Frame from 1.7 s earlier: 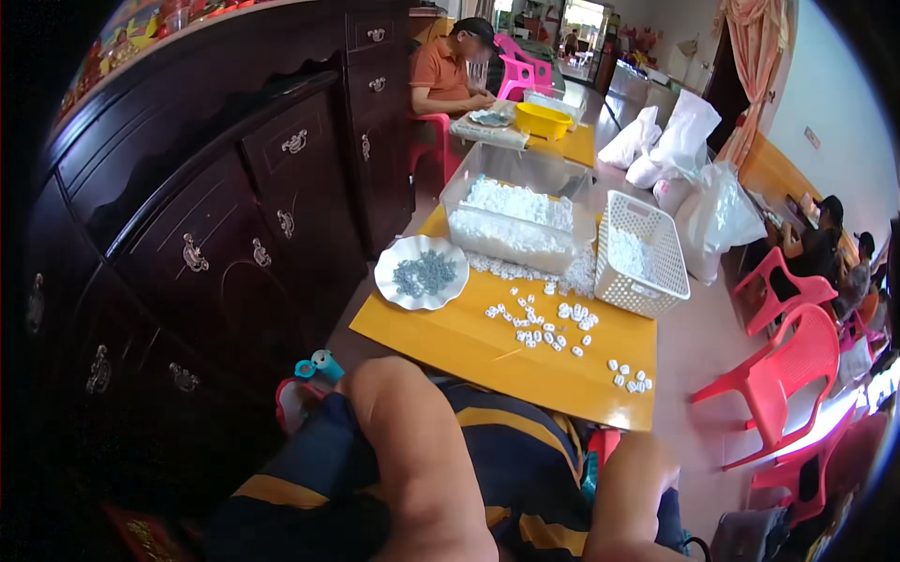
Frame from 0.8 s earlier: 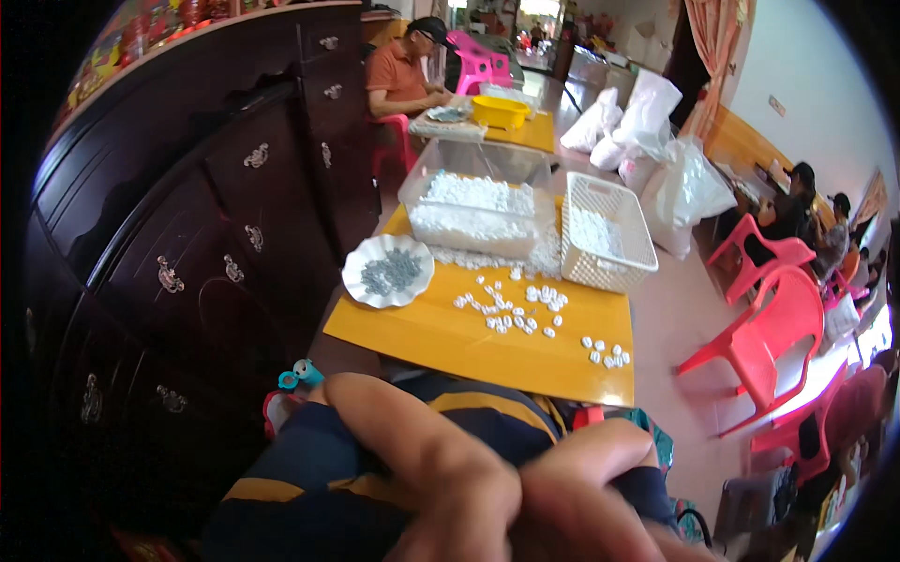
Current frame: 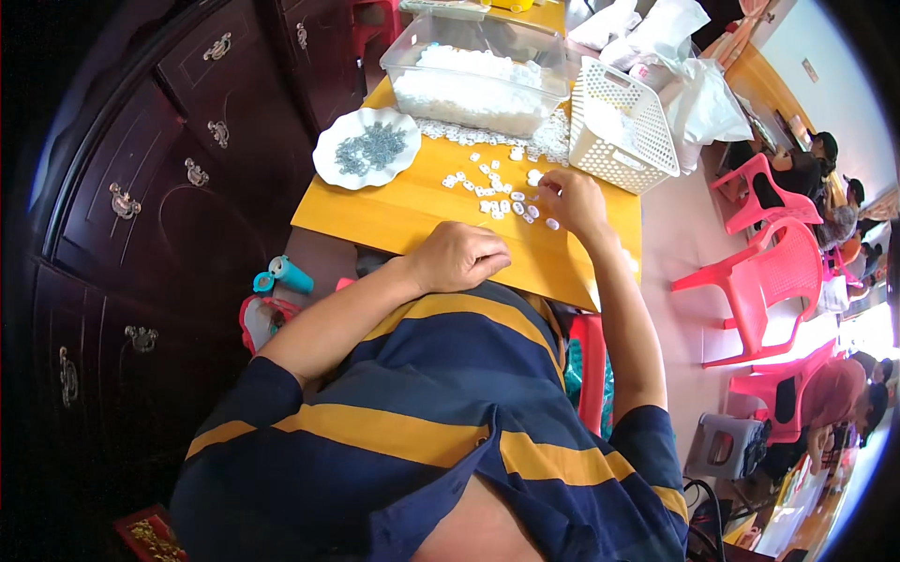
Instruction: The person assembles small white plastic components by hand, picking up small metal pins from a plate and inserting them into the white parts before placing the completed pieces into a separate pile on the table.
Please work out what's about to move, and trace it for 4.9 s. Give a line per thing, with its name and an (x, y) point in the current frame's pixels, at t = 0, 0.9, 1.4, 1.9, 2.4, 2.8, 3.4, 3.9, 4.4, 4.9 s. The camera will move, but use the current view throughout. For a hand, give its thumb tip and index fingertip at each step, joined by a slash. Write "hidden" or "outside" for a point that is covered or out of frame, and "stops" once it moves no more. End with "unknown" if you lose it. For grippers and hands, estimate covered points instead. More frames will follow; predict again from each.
small white plastic part: hidden (519, 200) (489, 243) (458, 264) (446, 266) (442, 265) (447, 264) (452, 263) (438, 267) (437, 268)
left hand: (505, 262)/(502, 260) (476, 269)/(475, 268) (466, 254)/(469, 248) (453, 272)/(455, 266) (441, 273)/(440, 272) (439, 269)/(437, 269) (443, 269)/(441, 270) (447, 269)/(447, 271) (433, 278)/(430, 289) (430, 274)/(429, 285)
right hand: (545, 189)/(545, 185) (521, 205)/(528, 205) (493, 243)/(497, 243) (462, 264)/(469, 261) (451, 268)/(449, 276) (447, 265)/(447, 279) (447, 269)/(450, 277) (455, 265)/(456, 275) (442, 272)/(445, 282) (443, 264)/(439, 285)

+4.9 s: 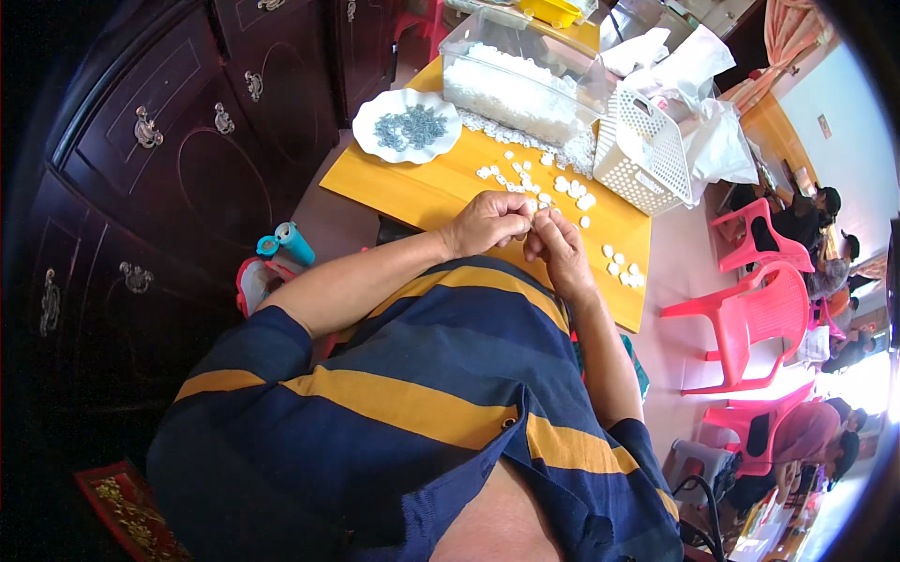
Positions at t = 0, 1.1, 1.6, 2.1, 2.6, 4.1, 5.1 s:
small white plastic part: (534, 218) (541, 213) (549, 209) stops
left hand: (528, 222)/(524, 232) (533, 221)/(531, 217) (545, 222)/(545, 217) (542, 223)/(537, 221) (542, 223)/(537, 224) (544, 217)/(541, 216) (549, 216)/(544, 213)
right hand: (542, 215)/(530, 235) (542, 217)/(541, 229) (554, 213)/(545, 229) (549, 216)/(544, 226) (550, 216)/(547, 233) (554, 216)/(545, 228) (556, 218)/(552, 232)

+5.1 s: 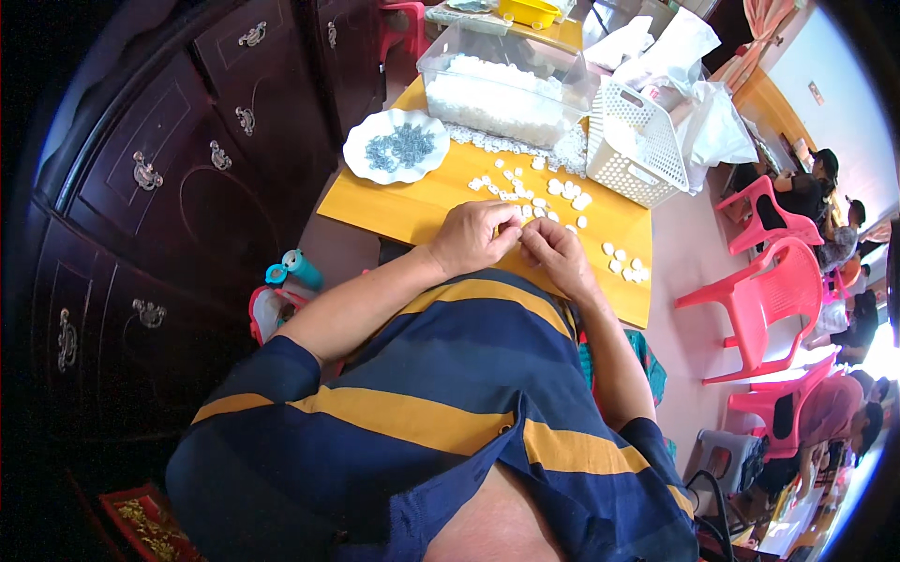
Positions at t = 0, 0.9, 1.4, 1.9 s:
small white plastic part: (522, 225) (556, 239) hidden hidden
left hand: (517, 231)/(512, 228) (502, 222)/(498, 222) (456, 232)/(454, 233) (652, 237)/(650, 237)
right hand: (526, 231)/(525, 245) (545, 233)/(547, 232) (484, 227)/(488, 226) (662, 231)/(663, 232)

